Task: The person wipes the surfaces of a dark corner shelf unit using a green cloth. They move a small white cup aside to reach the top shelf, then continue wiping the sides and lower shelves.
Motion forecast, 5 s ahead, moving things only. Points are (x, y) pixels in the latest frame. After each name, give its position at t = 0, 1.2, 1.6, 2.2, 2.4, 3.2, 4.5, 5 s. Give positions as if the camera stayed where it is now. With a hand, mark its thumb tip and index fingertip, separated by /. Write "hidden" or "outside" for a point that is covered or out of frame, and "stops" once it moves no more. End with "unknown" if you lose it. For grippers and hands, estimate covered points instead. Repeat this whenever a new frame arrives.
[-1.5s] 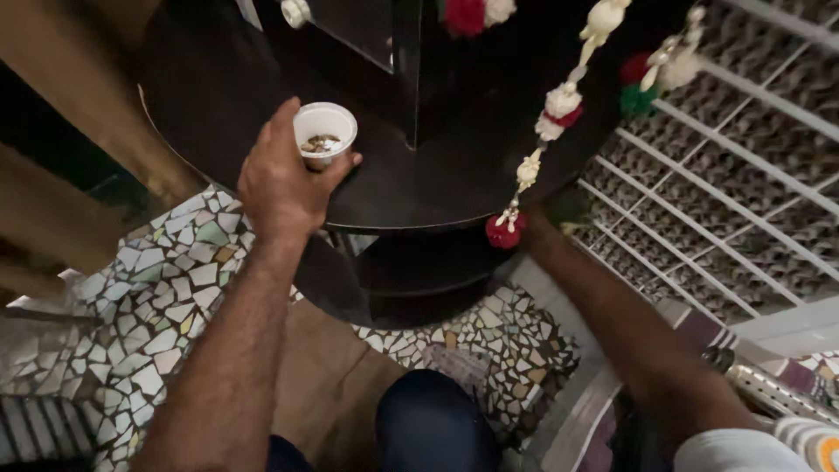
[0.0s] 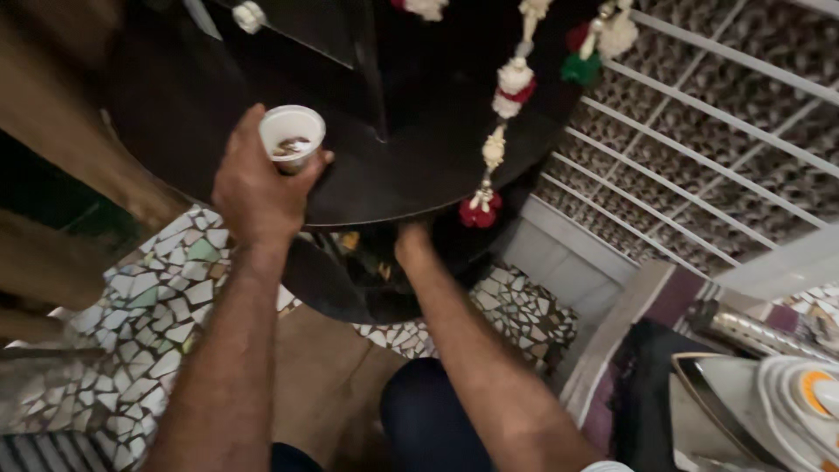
green cloth with yellow print: (367, 257) (386, 248) (366, 268) (350, 300) (395, 281) (363, 297) (451, 198) (444, 210)
left hand: (322, 155)/(254, 108) (325, 156)/(258, 105) (327, 158)/(260, 106) (328, 158)/(259, 108) (327, 156)/(258, 106) (326, 157)/(256, 106) (336, 167)/(249, 108) (337, 167)/(246, 103)
right hand: (395, 212)/(389, 194) (395, 162)/(386, 158) (385, 193)/(380, 191) (385, 244)/(390, 247) (429, 225)/(434, 236) (392, 301)/(381, 268) (400, 164)/(416, 163) (383, 185)/(398, 169)

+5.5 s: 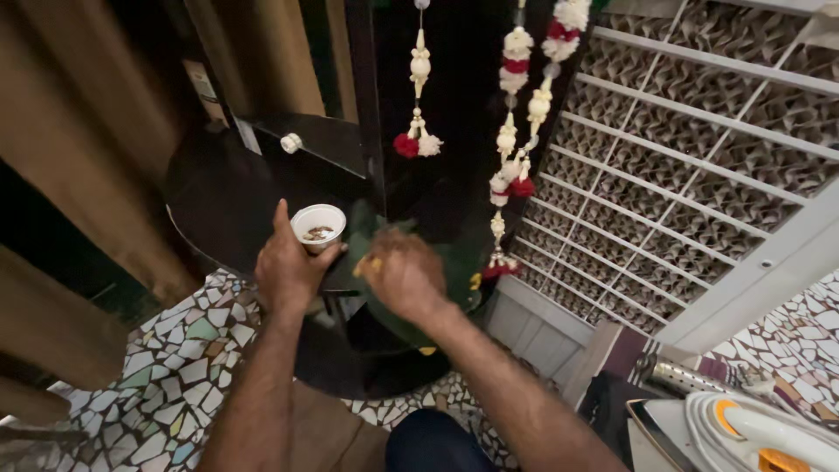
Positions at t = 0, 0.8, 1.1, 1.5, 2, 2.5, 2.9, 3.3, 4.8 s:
green cloth with yellow print: (413, 282) (440, 270) (453, 255) (463, 260) (464, 257) (439, 192) (413, 210) (402, 179) (440, 263)
right hand: (368, 259)/(383, 241) (412, 246)/(424, 235) (425, 226)/(442, 231) (441, 214)/(451, 208) (422, 215)/(429, 206) (445, 137)/(446, 130) (405, 146)/(414, 131) (376, 179)/(423, 140) (427, 252)/(425, 236)

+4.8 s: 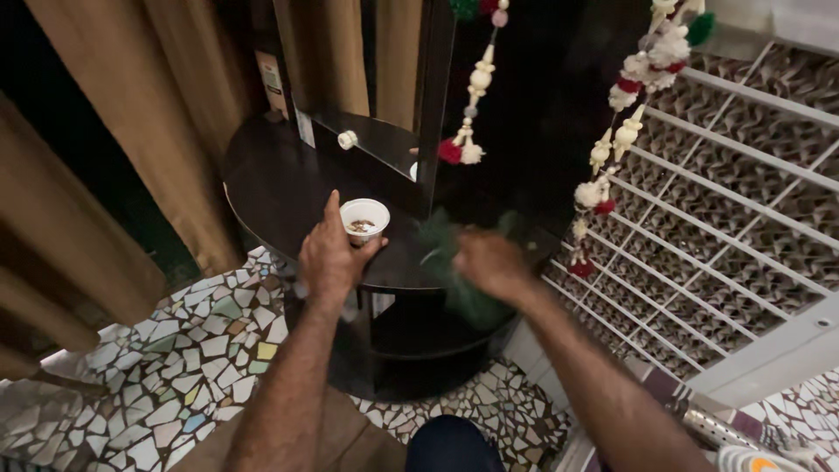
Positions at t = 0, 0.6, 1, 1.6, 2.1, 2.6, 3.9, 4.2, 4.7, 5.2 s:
green cloth with yellow print: (472, 273) (451, 253) (448, 307) (426, 345) (387, 348) (459, 385) (408, 375) (427, 331) (456, 237) (395, 447)
left hand: (383, 242)/(330, 190) (375, 244)/(328, 191) (381, 243)/(314, 187) (402, 316)/(397, 290) (353, 338)/(354, 315) (436, 435)/(410, 368) (393, 321)/(401, 306) (385, 287)/(388, 295) (389, 255)/(325, 194) (396, 249)/(322, 189)
right hand: (461, 260)/(460, 244) (422, 279)/(416, 252) (477, 256)/(457, 255) (428, 309)/(420, 295) (435, 338)/(434, 327) (461, 318)/(453, 304) (385, 375)/(404, 297) (415, 297)/(393, 254) (384, 224)/(366, 211) (434, 397)/(426, 394)

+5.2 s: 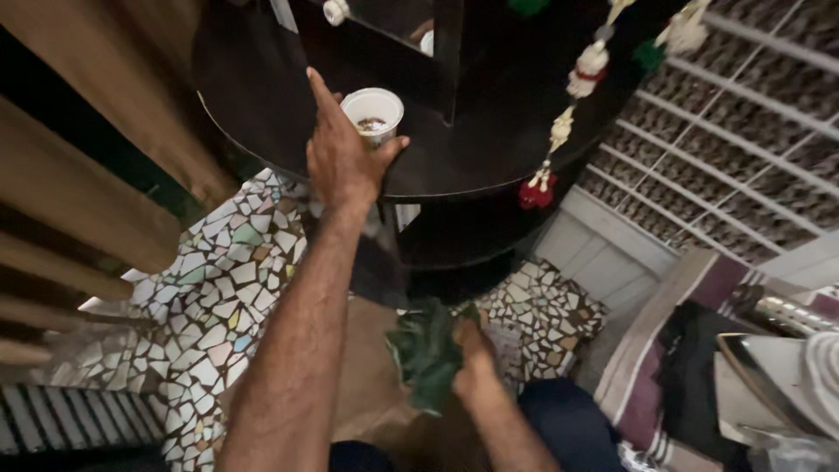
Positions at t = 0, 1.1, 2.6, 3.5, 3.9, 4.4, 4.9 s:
green cloth with yellow print: (427, 354) (395, 303) (477, 304) (423, 311) (429, 319) (427, 323) (453, 294)
small white cup: (372, 117) (355, 118) hidden (363, 106) (368, 109) hidden hidden
left hand: (405, 143)/(302, 70) (382, 136)/(346, 115) (392, 120)/(366, 118) (391, 124)/(369, 111) (390, 132)/(352, 107) (443, 285)/(431, 246) (418, 277)/(430, 241)
right hand: (464, 305)/(454, 302) (418, 275)/(423, 272) (479, 266)/(489, 259) (418, 296)/(424, 271) (422, 327)/(424, 296) (419, 304)/(418, 283) (439, 303)/(442, 280)

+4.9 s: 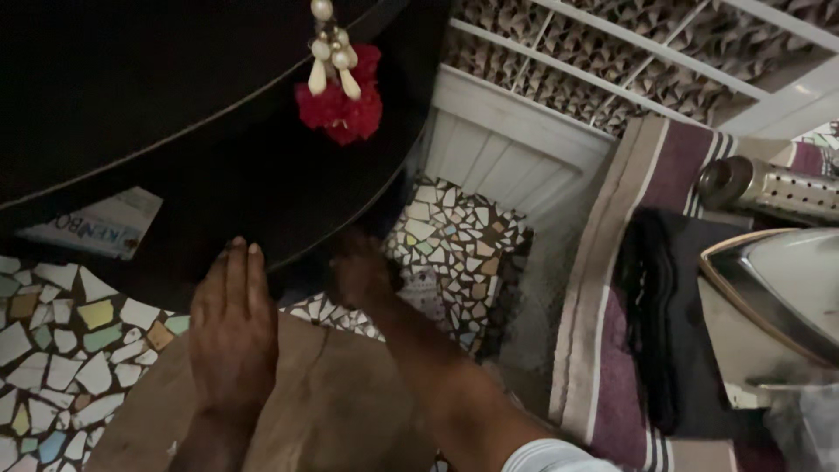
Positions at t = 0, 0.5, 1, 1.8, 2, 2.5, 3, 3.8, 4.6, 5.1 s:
green cloth with yellow print: (354, 275) (390, 261) (313, 328) (269, 348) (175, 394) (161, 251) (193, 275) (228, 280) (30, 223) (3, 211)
left hand: (261, 304)/(251, 250) (256, 299)/(263, 246) (251, 304)/(281, 241) (261, 351)/(202, 312) (155, 349)/(154, 321) (123, 239)/(138, 231) (130, 244)/(152, 234) (182, 254)/(203, 241) (20, 199)/(45, 186) outside
right hand: (338, 294)/(334, 263) (365, 260)/(360, 235) (337, 299)/(344, 276) (293, 330)/(286, 309) (164, 377)/(118, 351) outside outside (43, 278)/outside outside outside

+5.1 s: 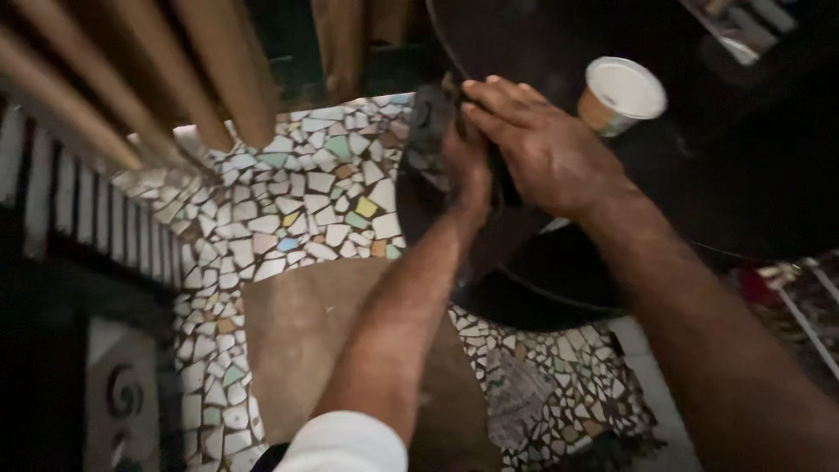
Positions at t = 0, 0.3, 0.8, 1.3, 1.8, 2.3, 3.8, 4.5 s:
green cloth with yellow print: (469, 138) (482, 236) (476, 275) (417, 91) (458, 170) (392, 188) (475, 247) (613, 58)
left hand: (468, 110)/(477, 101) (480, 197)/(469, 188) (473, 228)/(452, 223) (426, 88)/(412, 85) (466, 183)/(447, 171) (410, 187)/(392, 170) (490, 232)/(465, 214) (614, 108)/(660, 38)
right hand: (504, 137)/(473, 103) (510, 140)/(478, 102) (503, 144)/(474, 113) (500, 149)/(468, 116) (505, 144)/(476, 114) (501, 134)/(501, 90) (505, 153)/(475, 128) (612, 124)/(706, 61)

